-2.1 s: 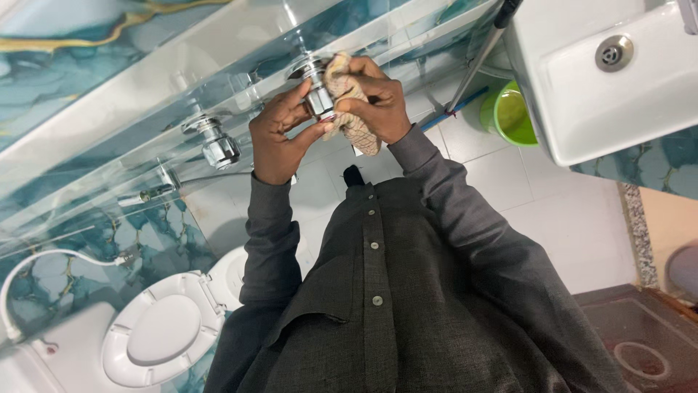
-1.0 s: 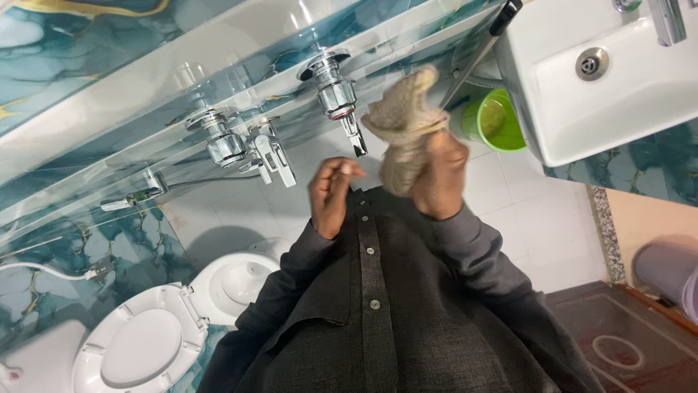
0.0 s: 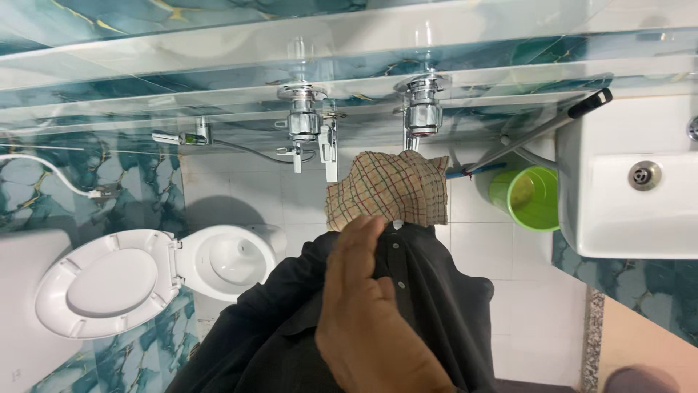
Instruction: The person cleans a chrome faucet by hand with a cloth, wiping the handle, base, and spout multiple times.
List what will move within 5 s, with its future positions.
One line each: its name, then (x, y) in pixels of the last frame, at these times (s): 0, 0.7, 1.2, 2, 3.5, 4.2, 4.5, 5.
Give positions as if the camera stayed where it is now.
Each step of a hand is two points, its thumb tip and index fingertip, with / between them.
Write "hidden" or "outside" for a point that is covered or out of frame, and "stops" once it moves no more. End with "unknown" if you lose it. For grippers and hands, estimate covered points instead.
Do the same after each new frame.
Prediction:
beige checkered cloth: (387, 189) (375, 206) (385, 218) (381, 135) (397, 159) (413, 163) (416, 146) (418, 152)
left hand: (387, 199)/(394, 195) (381, 194)/(392, 182) (390, 205)/(405, 194) (392, 154)/(363, 128) (381, 160)/(376, 139) (408, 170)/(406, 153) (416, 159)/(406, 135) (418, 176)/(405, 156)
right hand: (382, 291)/(361, 259) (436, 239)/(445, 187) (433, 212)/(439, 194) (409, 152)/(417, 132) (408, 172)/(417, 148) (419, 166)/(429, 146) (426, 156)/(425, 140) (426, 152)/(422, 130)

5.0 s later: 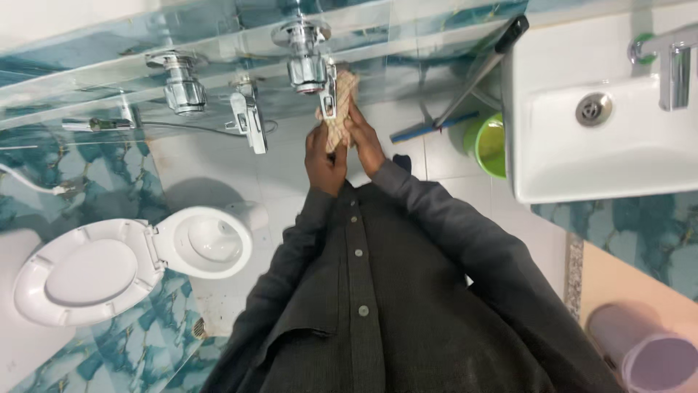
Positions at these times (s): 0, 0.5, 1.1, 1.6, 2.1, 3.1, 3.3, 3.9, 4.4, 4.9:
beige checkered cloth: (340, 111) (349, 93) (345, 98) (332, 93) (330, 109) (314, 99) (309, 96) (324, 97) (324, 100) (317, 101)
left hand: (341, 138)/(326, 117) (349, 148)/(343, 138) (350, 147)/(346, 133) (354, 158)/(346, 139) (296, 92)/(292, 83) (290, 100)/(288, 82) (286, 97)/(285, 80) (295, 92)/(294, 76) (297, 97)/(294, 80) (289, 90)/(289, 77)
right hand: (347, 111)/(345, 88) (326, 97)/(320, 81) (350, 91)/(348, 76) (343, 104)/(341, 77) (318, 93)/(316, 75) (344, 83)/(343, 67) (338, 86)/(337, 75) (349, 94)/(355, 91) (346, 93)/(350, 90) (346, 95)/(351, 86)

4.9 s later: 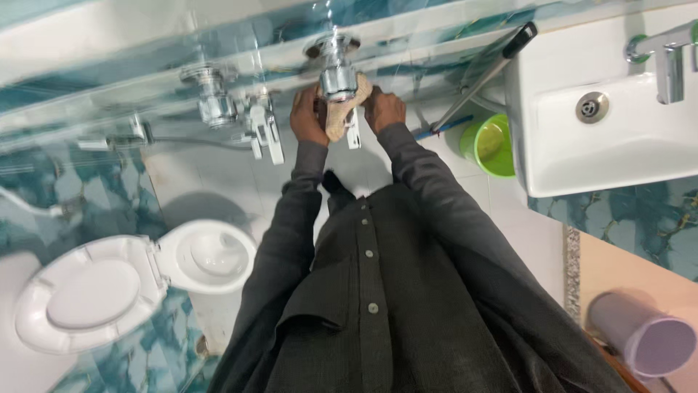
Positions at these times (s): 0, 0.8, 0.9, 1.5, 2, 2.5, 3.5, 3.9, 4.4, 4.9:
beige checkered cloth: (344, 108) (337, 115) (347, 111) (368, 152) (363, 116) (343, 120) (355, 129) (355, 132) (360, 132) (356, 148)
left hand: (319, 98)/(320, 85) (331, 97)/(328, 85) (327, 97)/(327, 83) (330, 160)/(325, 142) (335, 121)/(322, 103) (336, 131)/(331, 120) (372, 159)/(378, 138) (379, 172)/(383, 152) (379, 178)/(375, 160) (383, 198)/(376, 175)
right hand: (369, 101)/(373, 92) (369, 95)/(375, 90) (370, 97)/(376, 90) (402, 147)/(403, 133) (402, 134)/(414, 110) (342, 135)/(333, 112) (364, 131)/(358, 119) (373, 111)/(362, 101) (352, 128)/(366, 93) (360, 136)/(360, 117)

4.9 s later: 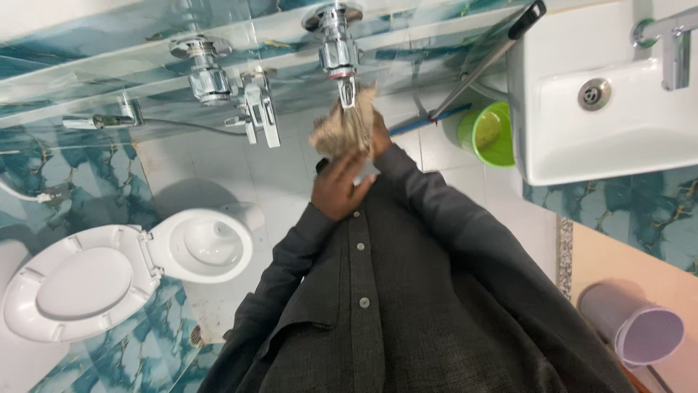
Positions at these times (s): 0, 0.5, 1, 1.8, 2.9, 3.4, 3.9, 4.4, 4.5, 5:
beige checkered cloth: (347, 129) (362, 166) (316, 118) (374, 95) (339, 83) (348, 97) (370, 117) (364, 106) (367, 100) (358, 105)
left hand: (372, 179)/(365, 155) (341, 160)/(349, 155) (333, 103)/(342, 96) (379, 84)/(386, 74) (333, 57)/(355, 43) (361, 80)/(363, 72) (368, 96)/(363, 90) (368, 99)/(354, 81) (366, 85)/(356, 75) (362, 86)/(356, 75)
right hand: (350, 116)/(351, 97) (342, 165)/(341, 148) (354, 117)/(350, 114) (428, 110)/(421, 109) (424, 121)/(417, 121) (419, 121)/(414, 120) (398, 105)/(396, 99) (394, 120)/(395, 113) (391, 120)/(391, 113) (392, 123)/(386, 121)

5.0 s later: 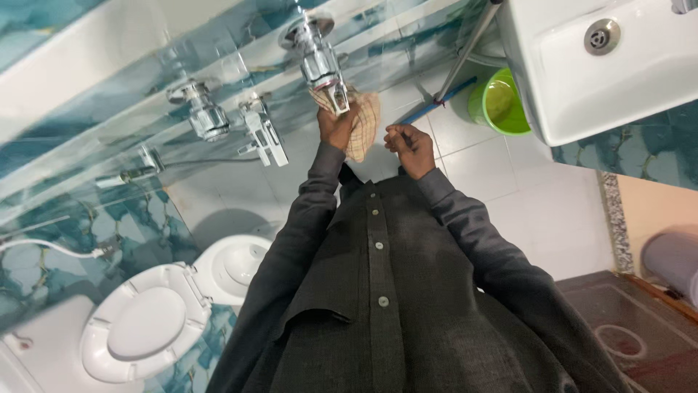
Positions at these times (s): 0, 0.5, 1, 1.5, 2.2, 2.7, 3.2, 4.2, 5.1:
beige checkered cloth: (358, 122) (341, 156) (334, 127) (349, 99) (354, 94) (355, 110) (341, 155) (359, 132) (354, 132)
left hand: (357, 103)/(350, 94) (311, 139)/(330, 127) (302, 116)/(316, 97) (360, 107)/(349, 78) (358, 109)/(354, 81) (375, 136)/(379, 114) (317, 152)/(319, 132) (332, 117)/(343, 109) (337, 114)/(347, 106)
right hand: (393, 133)/(388, 131) (398, 131)/(391, 130) (398, 131)/(391, 131) (397, 133)/(392, 134) (394, 138)/(388, 140) (394, 144)/(388, 144) (396, 139)/(391, 140) (371, 150)/(370, 153) (386, 151)/(383, 155)

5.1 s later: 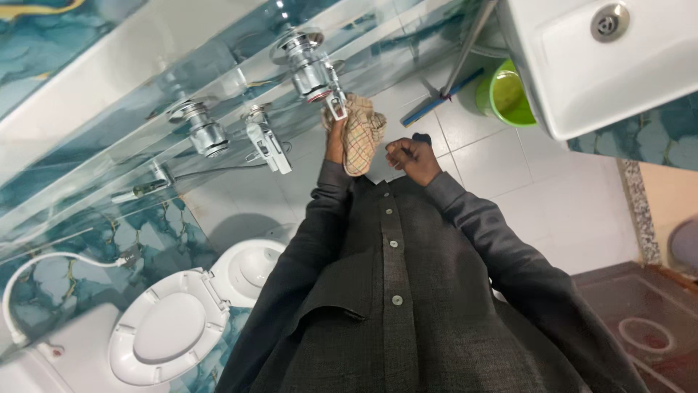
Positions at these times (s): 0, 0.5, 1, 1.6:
beige checkered cloth: (359, 133) (347, 132) (368, 126) (336, 116)
left hand: (341, 116)/(350, 107) (320, 120)/(336, 108) (330, 131)/(344, 120) (299, 115)/(318, 98)
right hand: (392, 150)/(389, 154) (358, 111)/(357, 104) (372, 106)/(374, 95) (357, 87)/(347, 79)

